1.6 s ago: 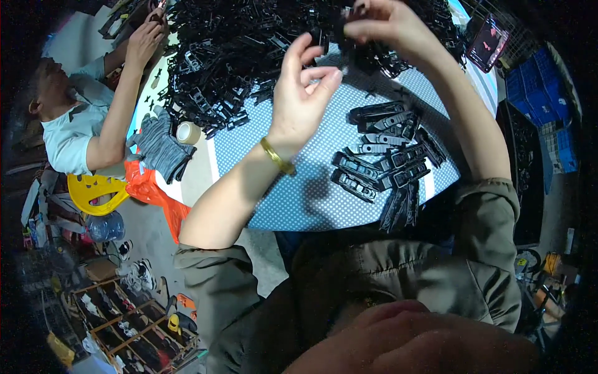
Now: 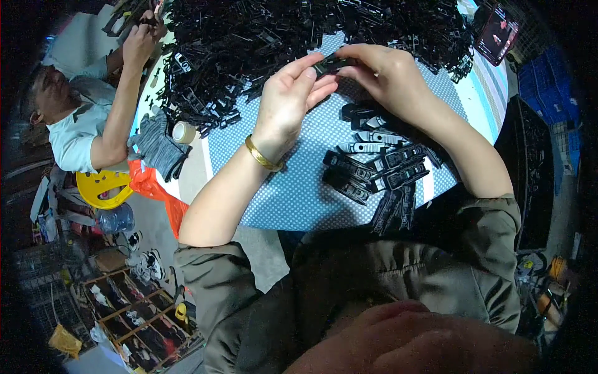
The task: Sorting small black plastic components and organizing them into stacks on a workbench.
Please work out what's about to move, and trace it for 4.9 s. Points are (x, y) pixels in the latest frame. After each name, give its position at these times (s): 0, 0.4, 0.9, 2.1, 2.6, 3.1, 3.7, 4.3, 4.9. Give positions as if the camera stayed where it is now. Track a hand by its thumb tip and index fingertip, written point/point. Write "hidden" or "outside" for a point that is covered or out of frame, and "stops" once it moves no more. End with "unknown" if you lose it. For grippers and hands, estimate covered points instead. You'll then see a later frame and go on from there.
black plastic buckle assembly: (331, 65) (333, 72) (326, 78) (335, 74) (331, 72) (319, 73) (319, 75) (321, 61) (332, 67)
left hand: (311, 67)/(319, 59) (319, 74)/(324, 64) (331, 77)/(336, 64) (321, 71)/(329, 62) (314, 72)/(324, 59) (321, 72)/(321, 58) (321, 72)/(321, 60) (321, 70)/(310, 42) (329, 74)/(327, 50)
right hand: (345, 72)/(340, 53) (348, 78)/(341, 60) (347, 82)/(345, 66) (353, 64)/(344, 43) (356, 80)/(339, 64) (350, 80)/(332, 64) (343, 84)/(329, 64) (351, 76)/(335, 57) (349, 76)/(340, 60)

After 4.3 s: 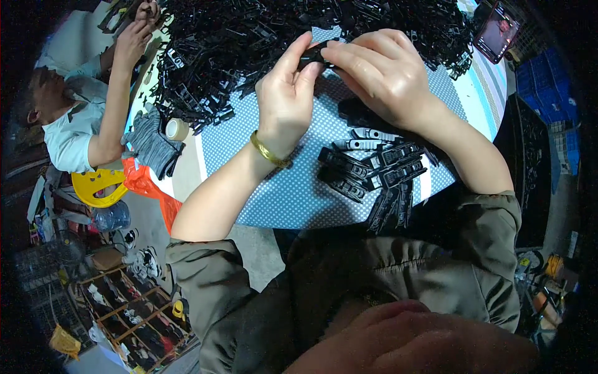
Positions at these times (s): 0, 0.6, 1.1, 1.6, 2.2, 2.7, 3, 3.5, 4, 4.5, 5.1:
black plastic buckle assembly: (316, 56) (328, 62) (371, 160) stops
black plastic buckle assembly: hidden hidden hidden hidden (334, 90) (339, 80) (337, 84) (342, 73) (335, 59) (325, 55) (315, 63)
left hand: (316, 65)/(306, 37) (324, 69)/(323, 45) (335, 64)/(337, 52) (312, 28)/(313, 27) (313, 97)/(329, 75) (328, 82)/(334, 63) (326, 99)/(336, 78) (337, 91)/(342, 64) (330, 73)/(332, 51) (322, 72)/(322, 55) (322, 68)/(318, 53)
right hand: (347, 71)/(331, 52) (345, 71)/(336, 56) (380, 38)/(374, 29) (378, 30)/(381, 18) (362, 51)/(359, 40) (354, 55)/(344, 47) (359, 52)/(346, 53) (364, 46)/(344, 43) (356, 42)/(345, 38) (377, 23)/(372, 11) (349, 70)/(340, 60)

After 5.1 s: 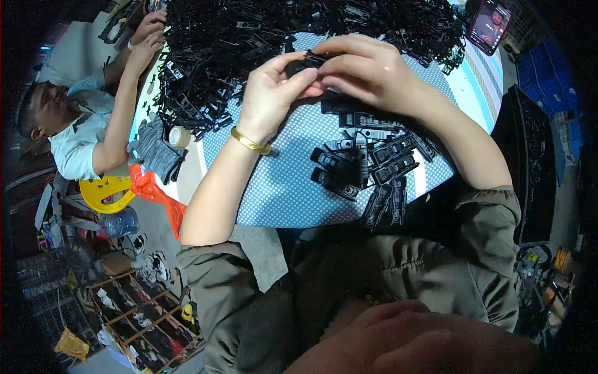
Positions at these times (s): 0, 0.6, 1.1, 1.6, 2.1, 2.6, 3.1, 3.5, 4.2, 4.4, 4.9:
black plastic buckle assembly: (305, 67) (311, 67) (314, 69) (311, 66) (315, 71) (321, 70) (323, 68) (328, 64) (348, 91) (364, 130) (360, 132)
black plastic buckle frame: hidden hidden hidden hidden hidden (340, 21) (335, 60) (338, 61) (354, 90) (370, 131) (364, 133)
black plastic buckle assembly: hidden hidden hidden hidden hidden hidden hidden hidden (308, 61) (308, 61) (319, 70)
left hand: (312, 72)/(308, 57) (317, 77)/(318, 56) (318, 81)/(321, 59) (299, 61)/(315, 43) (302, 65)/(306, 53) (300, 66)/(316, 58) (301, 63)/(320, 56) (304, 64)/(307, 51) (344, 92)/(349, 58) (370, 132)/(383, 105) (315, 77)/(309, 43)
right hand: (338, 72)/(327, 63) (346, 68)/(335, 60) (347, 72)/(332, 62) (336, 76)/(323, 66) (370, 40)/(370, 32) (351, 30)/(351, 26) (341, 67)/(328, 42) (341, 75)/(327, 51) (366, 23)/(349, 25) (369, 35)/(370, 23) (358, 47)/(340, 26)

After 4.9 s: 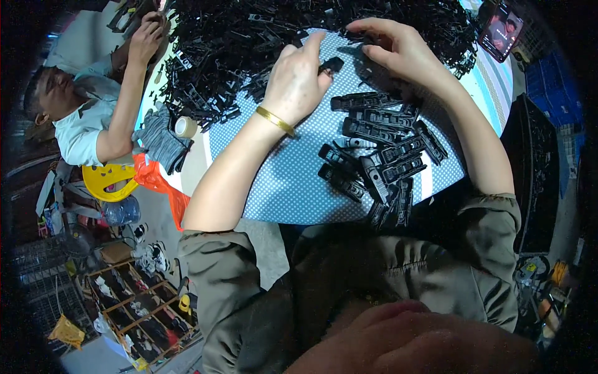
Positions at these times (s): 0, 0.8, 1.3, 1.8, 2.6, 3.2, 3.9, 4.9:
black plastic buckle assembly: (330, 66) (320, 52) (329, 58) (228, 21) (310, 53) (334, 58) (322, 59) (440, 160)
left hand: (326, 73)/(321, 39) (328, 64)/(323, 42) (323, 58)/(332, 44) (214, 27)/(220, 16) (300, 47)/(314, 39) (309, 56)/(327, 46) (322, 61)/(316, 31) (289, 70)/(287, 63)
right hand: (370, 46)/(353, 24) (354, 53)/(350, 42) (353, 67)/(342, 53) (357, 29)/(350, 17) (344, 41)/(338, 15) (345, 67)/(334, 43) (342, 70)/(328, 49) (360, 27)/(358, 26)

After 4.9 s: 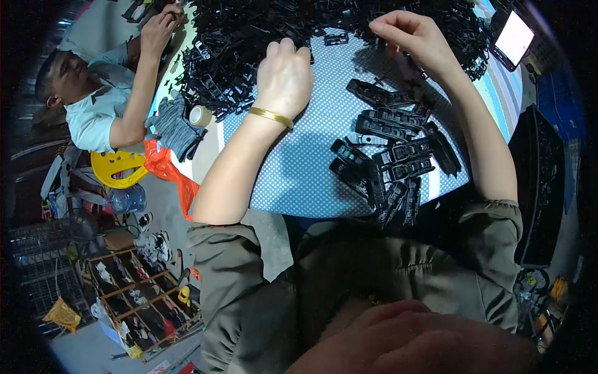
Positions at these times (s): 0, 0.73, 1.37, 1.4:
black plastic lever piece: (301, 42) (325, 38) (328, 47) (326, 49)
small black plastic clip: (368, 34) (353, 37) (351, 47) (348, 50)
left hand: (306, 66)/(305, 59) (314, 39)/(320, 39) (327, 49)/(325, 43) (327, 49)/(324, 42)
right hand: (377, 29)/(374, 28) (365, 38)/(368, 41) (356, 54)/(367, 57) (354, 56)/(366, 60)

